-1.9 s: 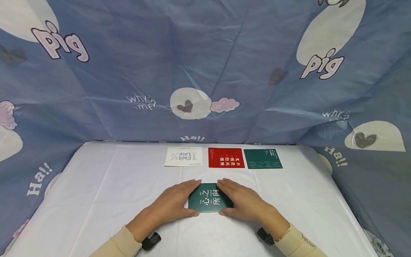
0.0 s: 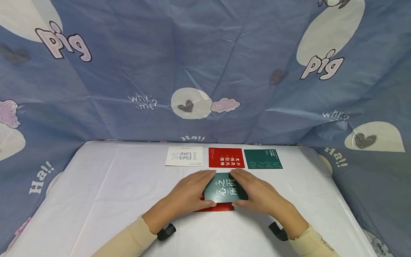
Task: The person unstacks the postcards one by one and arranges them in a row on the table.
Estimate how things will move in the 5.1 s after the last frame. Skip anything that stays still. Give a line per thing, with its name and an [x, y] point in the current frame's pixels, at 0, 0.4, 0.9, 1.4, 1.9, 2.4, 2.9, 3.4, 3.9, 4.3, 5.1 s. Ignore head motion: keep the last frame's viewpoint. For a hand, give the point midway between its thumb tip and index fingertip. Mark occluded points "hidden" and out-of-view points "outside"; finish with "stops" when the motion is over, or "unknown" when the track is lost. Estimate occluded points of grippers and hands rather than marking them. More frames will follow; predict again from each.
green postcard with four large white characters: [225, 188] [234, 187] [243, 187] [250, 187] [257, 187] [262, 188] [267, 188] [270, 188] [271, 187] stops
left hand: [211, 187] [219, 187] [229, 187] [235, 188] [242, 188] [248, 188] [253, 188] [256, 188] [258, 186] stops
right hand: [228, 187] [235, 187] [243, 187] [250, 187] [258, 188] [264, 188] [268, 188] [271, 188] stops

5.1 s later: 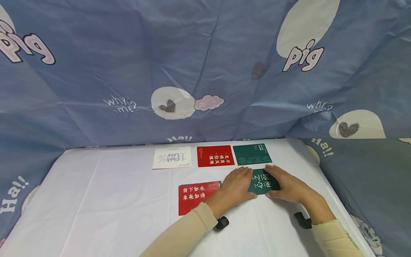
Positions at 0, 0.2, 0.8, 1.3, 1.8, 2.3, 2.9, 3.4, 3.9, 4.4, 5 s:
left hand: [249, 182] [250, 182] [243, 180] [229, 182] [213, 186] [192, 194] [185, 201] [184, 200] [184, 200] [181, 196] [179, 195]
right hand: [261, 181] [261, 181] [258, 177] [247, 177] [232, 186] [216, 196] [210, 198] [210, 197] [210, 197] [208, 194] [206, 193]

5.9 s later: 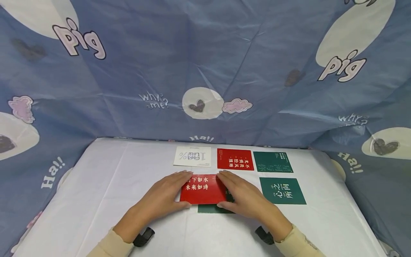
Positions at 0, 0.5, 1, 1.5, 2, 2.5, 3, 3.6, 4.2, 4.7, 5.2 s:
red postcard with two rows of white characters: [203, 189] [194, 188] [185, 187] [176, 186] [172, 184] [177, 184] [177, 183] [180, 183] [183, 182] stops
left hand: [186, 189] [178, 188] [168, 188] [160, 186] [158, 183] [162, 182] [162, 182] [164, 181] [167, 181] stops
right hand: [213, 190] [205, 189] [196, 188] [187, 187] [184, 186] [188, 186] [188, 186] [190, 186] [193, 186] unknown

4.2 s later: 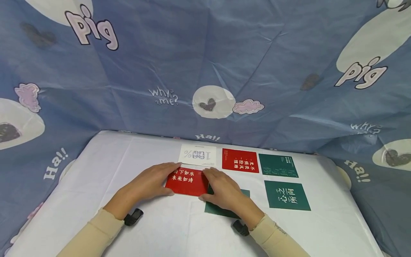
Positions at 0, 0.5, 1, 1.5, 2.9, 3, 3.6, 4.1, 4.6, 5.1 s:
green postcard with lines of small white text: [228, 202] [228, 202] [228, 202] [228, 202] [238, 205] stops
left hand: [172, 179] [174, 180] [174, 179] [189, 183] [221, 199] [221, 200] unknown

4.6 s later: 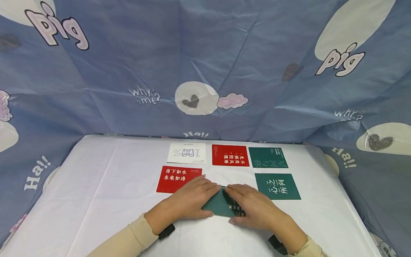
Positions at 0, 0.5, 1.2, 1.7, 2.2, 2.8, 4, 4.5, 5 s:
green postcard with lines of small white text: [223, 201] [222, 200] [223, 199] [223, 197] [223, 197] [223, 197] [224, 204] [224, 210] [225, 213]
white postcard with large green characters: hidden [223, 202] [223, 202] [223, 202] [223, 202] [223, 202] [224, 205] [224, 211] [225, 214]
left hand: [213, 200] [212, 198] [214, 199] [213, 197] [213, 197] [213, 198] [214, 203] [215, 209] [215, 212]
right hand: [223, 204] [222, 202] [223, 200] [224, 199] [225, 199] [225, 199] [225, 205] [225, 211] [226, 214]

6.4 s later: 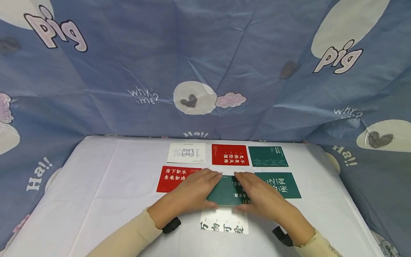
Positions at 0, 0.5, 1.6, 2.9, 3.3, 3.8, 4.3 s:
green postcard with lines of small white text: [227, 190] [228, 181] stops
left hand: [216, 191] [218, 182] [217, 186] [205, 212] stops
right hand: [231, 190] [231, 181] [231, 184] [233, 215] [232, 216] [230, 219] [231, 220]

